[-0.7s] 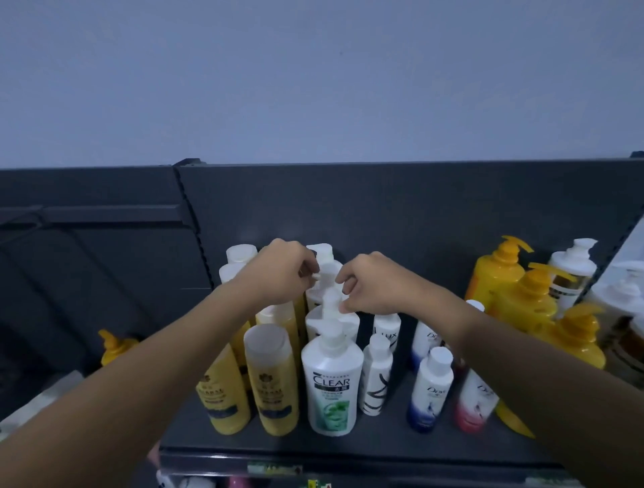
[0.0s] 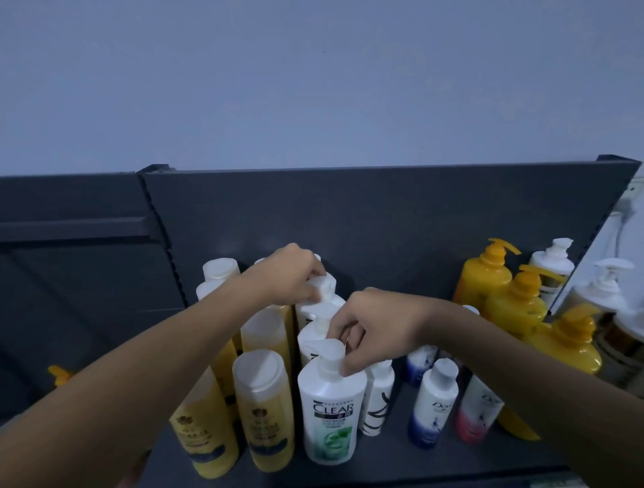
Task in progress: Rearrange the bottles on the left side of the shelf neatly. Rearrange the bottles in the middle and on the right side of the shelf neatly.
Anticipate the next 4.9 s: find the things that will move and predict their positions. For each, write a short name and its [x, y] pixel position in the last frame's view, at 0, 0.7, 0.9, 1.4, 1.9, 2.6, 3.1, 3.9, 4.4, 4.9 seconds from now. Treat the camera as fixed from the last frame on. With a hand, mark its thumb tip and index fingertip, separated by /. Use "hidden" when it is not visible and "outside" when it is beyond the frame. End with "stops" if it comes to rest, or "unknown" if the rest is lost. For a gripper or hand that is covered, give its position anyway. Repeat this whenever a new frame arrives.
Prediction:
white Clear pump bottle: [314, 340] [320, 338] [320, 338] [328, 336] stops
white Clear pump bottle: [324, 284] [318, 280] [321, 280] [316, 282] stops
small white Lux bottle: [376, 400] [376, 400] [376, 400] [376, 400] [376, 400] [385, 401] [383, 401] [378, 414] stops
small white Lux bottle: [382, 344] [382, 344] [382, 344] [382, 344] [390, 344] [412, 352] [412, 352] [379, 344] [375, 326] [375, 326]
white and blue Dove bottle: [420, 362] [420, 362] [420, 362] [420, 362] [420, 362] [427, 349] [432, 340] [419, 342] [421, 352] [421, 352]
white and pink Dove bottle: [469, 313] [469, 313] [469, 313] [469, 313] [469, 313] [469, 313] [469, 313] [469, 313] [469, 313] [522, 360]
left hand: [319, 293]/[323, 276] [313, 268]/[320, 251] [323, 268]/[323, 253] [320, 262]/[322, 245] [393, 332]/[390, 317] [401, 370]/[405, 355] [409, 371]/[408, 349] [381, 320]/[381, 312] [414, 306]/[409, 303] [456, 315]/[474, 323]
right hand: [342, 367]/[331, 355] [331, 331]/[351, 322] [327, 330]/[353, 319] [339, 321]/[340, 297] [423, 353]/[420, 327] [440, 380]/[439, 367] [431, 323]/[425, 307] [421, 325]/[416, 313] [450, 329]/[444, 305] [496, 376]/[491, 363]

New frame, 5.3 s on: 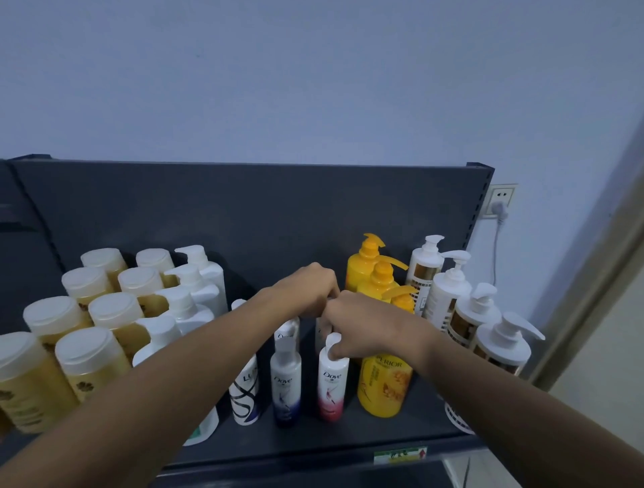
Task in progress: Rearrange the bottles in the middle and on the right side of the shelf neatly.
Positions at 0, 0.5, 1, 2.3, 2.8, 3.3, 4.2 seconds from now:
white and pink Dove bottle: [323, 330] [328, 325] [336, 337] stops
yellow pump bottle: [385, 374] [385, 374] [392, 362] stops
white and gold pump bottle: [496, 354] [496, 354] [496, 354] [483, 369] stops
left hand: [311, 299]/[323, 310] [337, 293]/[335, 301] [424, 307]/[413, 281] [422, 314]/[404, 295] [407, 275]/[388, 247] [394, 275]/[386, 256] [389, 253]/[373, 229]
right hand: [330, 349]/[330, 340] [342, 322]/[345, 311] [475, 316]/[475, 298] [490, 325]/[480, 308] [470, 295]/[487, 293] [463, 286]/[461, 271] [444, 268]/[454, 254]

